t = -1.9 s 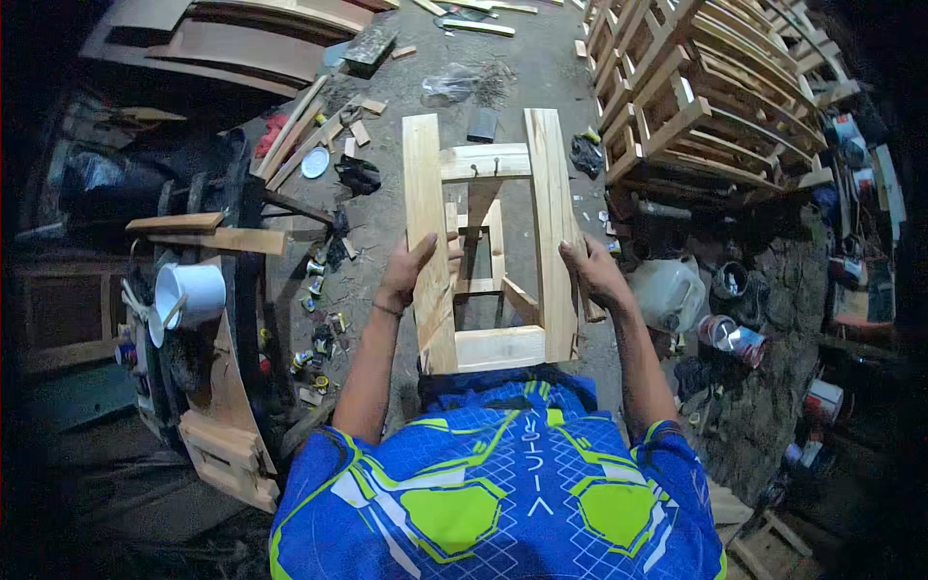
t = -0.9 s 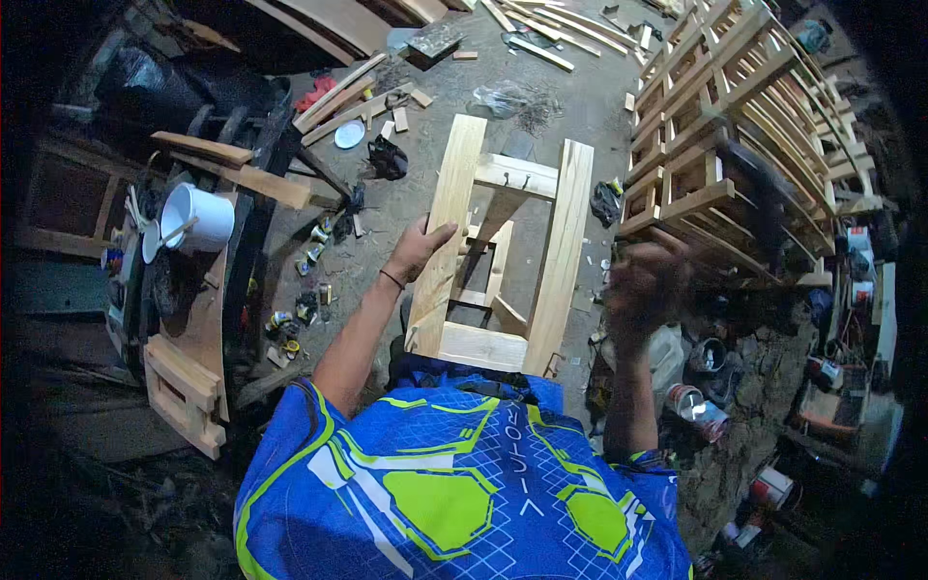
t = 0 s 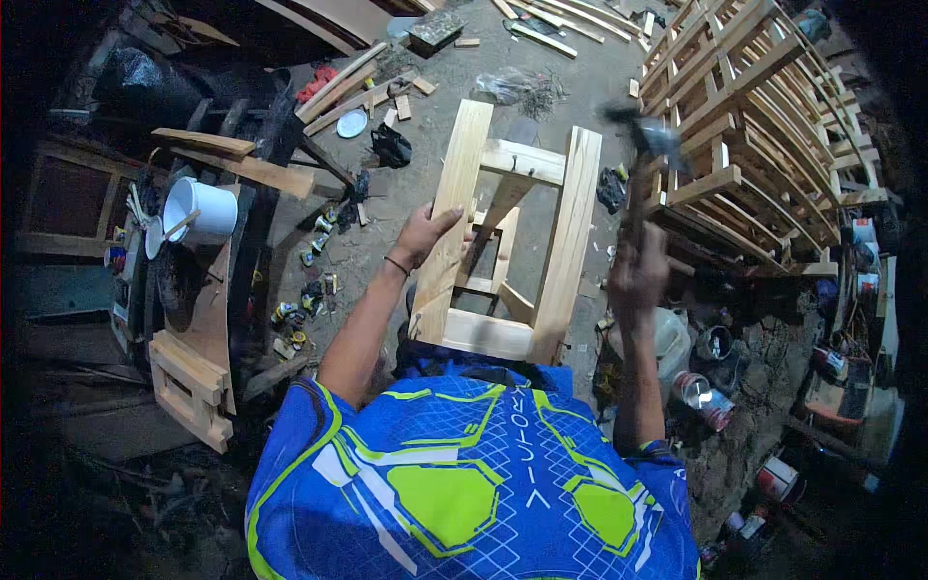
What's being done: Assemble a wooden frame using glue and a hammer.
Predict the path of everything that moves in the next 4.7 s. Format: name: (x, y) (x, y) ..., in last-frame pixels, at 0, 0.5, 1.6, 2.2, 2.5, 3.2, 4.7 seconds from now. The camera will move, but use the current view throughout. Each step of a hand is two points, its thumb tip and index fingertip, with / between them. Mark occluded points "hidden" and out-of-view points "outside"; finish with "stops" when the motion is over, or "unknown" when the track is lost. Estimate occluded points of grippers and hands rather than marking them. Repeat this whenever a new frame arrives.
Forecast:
pale wooden frame: (505, 232) (508, 235) (509, 231) (505, 226) (502, 223) (520, 225) (513, 208)
claw hammer with wooden handle: (641, 186) (610, 179) (594, 177) (772, 311) (585, 179) (565, 287) (538, 269)
left hand: (460, 206)/(461, 209) (465, 209)/(467, 214) (467, 204)/(470, 208) (461, 202)/(463, 207) (457, 202)/(442, 199) (519, 339)/(542, 275) (525, 316)/(545, 255)
right hand: (619, 244)/(631, 227) (609, 237)/(620, 221) (606, 239)/(614, 221) (627, 244)/(628, 224) (604, 232)/(613, 222) (551, 328)/(563, 294) (517, 307)/(528, 273)

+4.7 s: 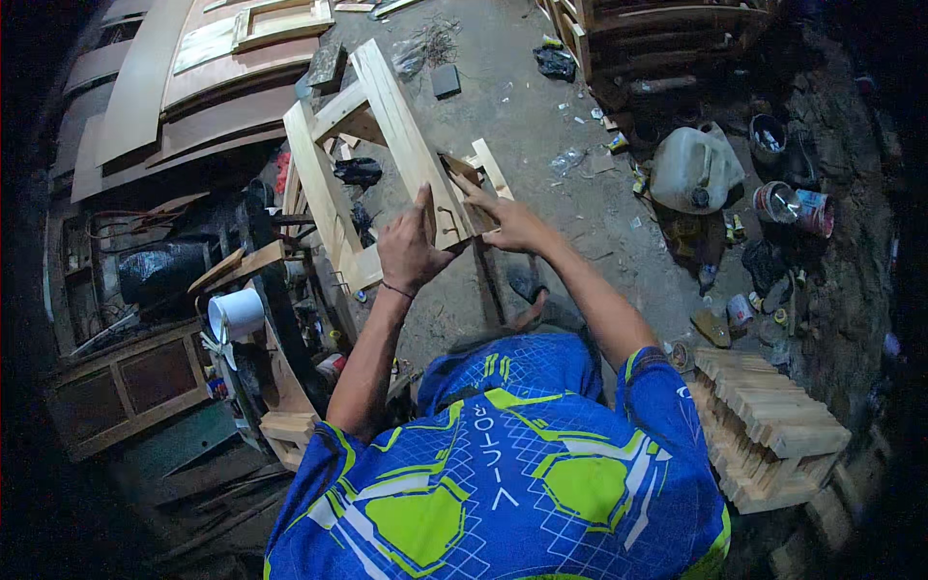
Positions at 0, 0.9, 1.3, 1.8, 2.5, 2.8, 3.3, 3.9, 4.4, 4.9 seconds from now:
pale wooden frame: (384, 162) (375, 164) (363, 173) stops
claw hammer with wooden handle: (476, 188) (473, 189) (531, 219) (564, 250) (540, 244) (546, 223) (609, 198) (549, 248) (513, 243) (509, 248)
left hand: (465, 246)/(424, 181) (462, 241)/(421, 179) (459, 236)/(418, 182) (451, 232)/(419, 185) (454, 237)/(419, 182) (448, 234)/(417, 185) (443, 224)/(417, 185) (454, 227)/(414, 185) (453, 229)/(410, 184) (461, 236)/(409, 186)
right hand: (481, 238)/(468, 199) (481, 233)/(476, 192) (544, 276)/(544, 238) (567, 284)/(567, 269) (568, 229)/(555, 222) (574, 278)/(561, 252) (556, 285)/(567, 269) (529, 293)/(538, 266) (541, 283)/(552, 263) (509, 255)/(509, 271)

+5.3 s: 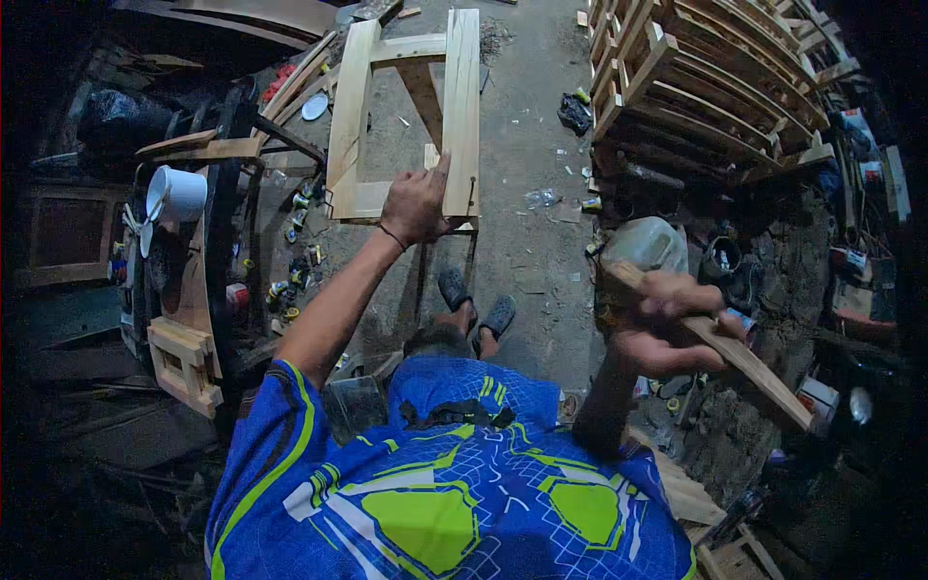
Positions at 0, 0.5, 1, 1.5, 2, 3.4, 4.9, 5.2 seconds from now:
pale wooden frame: (409, 116) (415, 115) (409, 117) (409, 119) (409, 121) (539, 163) (566, 177) (565, 184)
claw hammer with wooden handle: (732, 352) (520, 240) (513, 222) (518, 233) (514, 231) (527, 287) (533, 297) (530, 295)
left hand: (461, 215)/(444, 148) (450, 215)/(444, 150) (450, 206)/(447, 151) (470, 211)/(446, 149) (469, 207)/(449, 149) (476, 246)/(511, 231) (538, 284)/(560, 253) (538, 279)/(563, 249)
right hand: (693, 351)/(689, 294) (510, 251)/(499, 262) (525, 273)/(540, 248) (515, 274)/(530, 255) (526, 279)/(539, 246) (509, 305)/(529, 285) (517, 295)/(532, 281) (516, 293)/(532, 277)

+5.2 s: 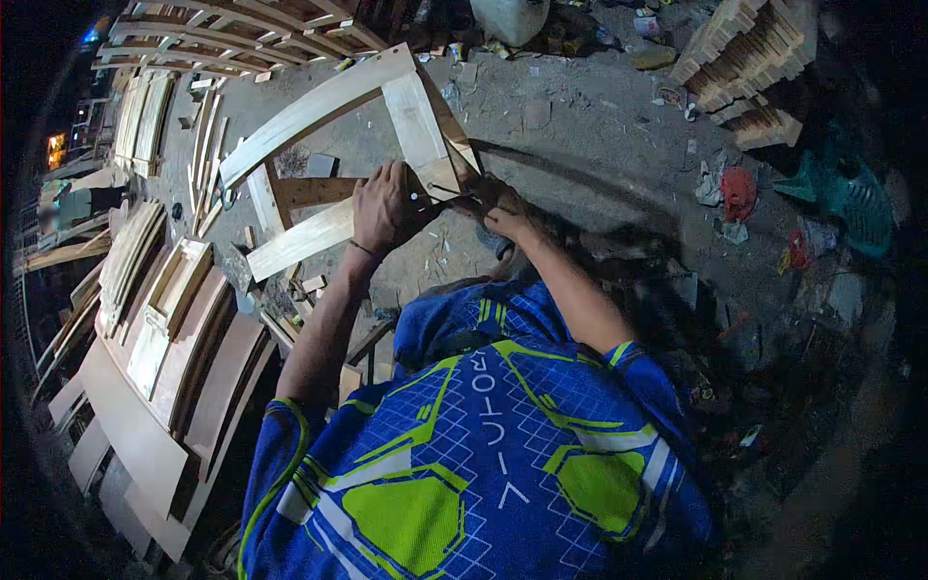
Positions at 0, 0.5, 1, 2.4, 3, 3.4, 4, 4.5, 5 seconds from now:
pale wooden frame: (352, 164) (346, 166) (342, 165) (325, 174) (324, 175) (327, 170) (327, 161) stops
claw hammer with wooden handle: (476, 193) (466, 183) (465, 186) (510, 219) (455, 243) (535, 169) (513, 142) (510, 176) (714, 445)
left hand: (434, 204)/(405, 178) (430, 206)/(396, 179) (424, 204)/(393, 178) (419, 198)/(388, 174) (406, 185)/(390, 168) (421, 185)/(395, 161) (422, 182)/(389, 141) (417, 182)/(390, 149) (417, 172)/(396, 150)
right hand: (471, 207)/(457, 188) (462, 210)/(453, 186) (458, 199)/(455, 180) (506, 248)/(511, 249) (504, 272)/(496, 238) (534, 186)/(533, 190) (505, 148)/(510, 161) (505, 182)/(505, 182) (759, 467)/(668, 344)

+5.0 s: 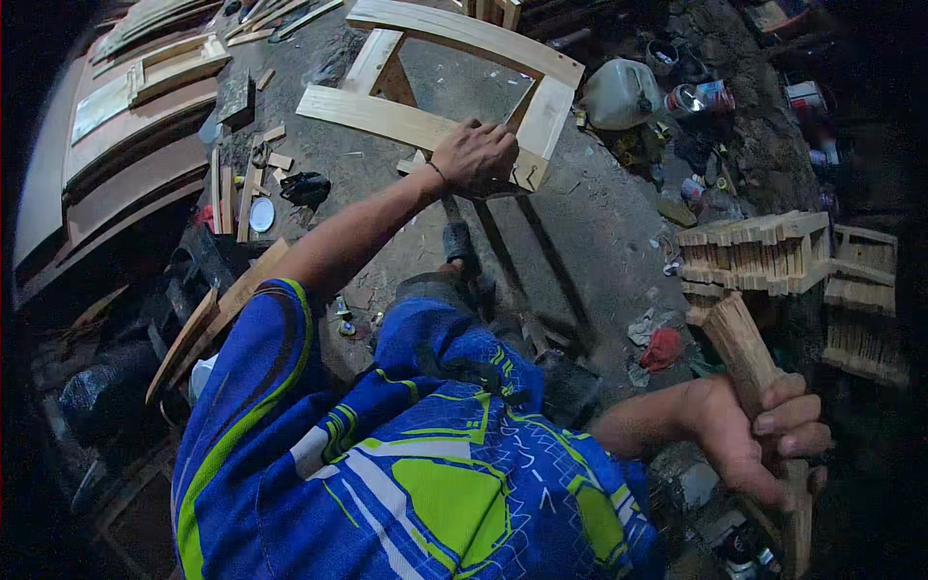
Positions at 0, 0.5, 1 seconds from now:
right hand: (777, 435)/(774, 375) (676, 319)/(690, 287) (684, 342)/(684, 312)

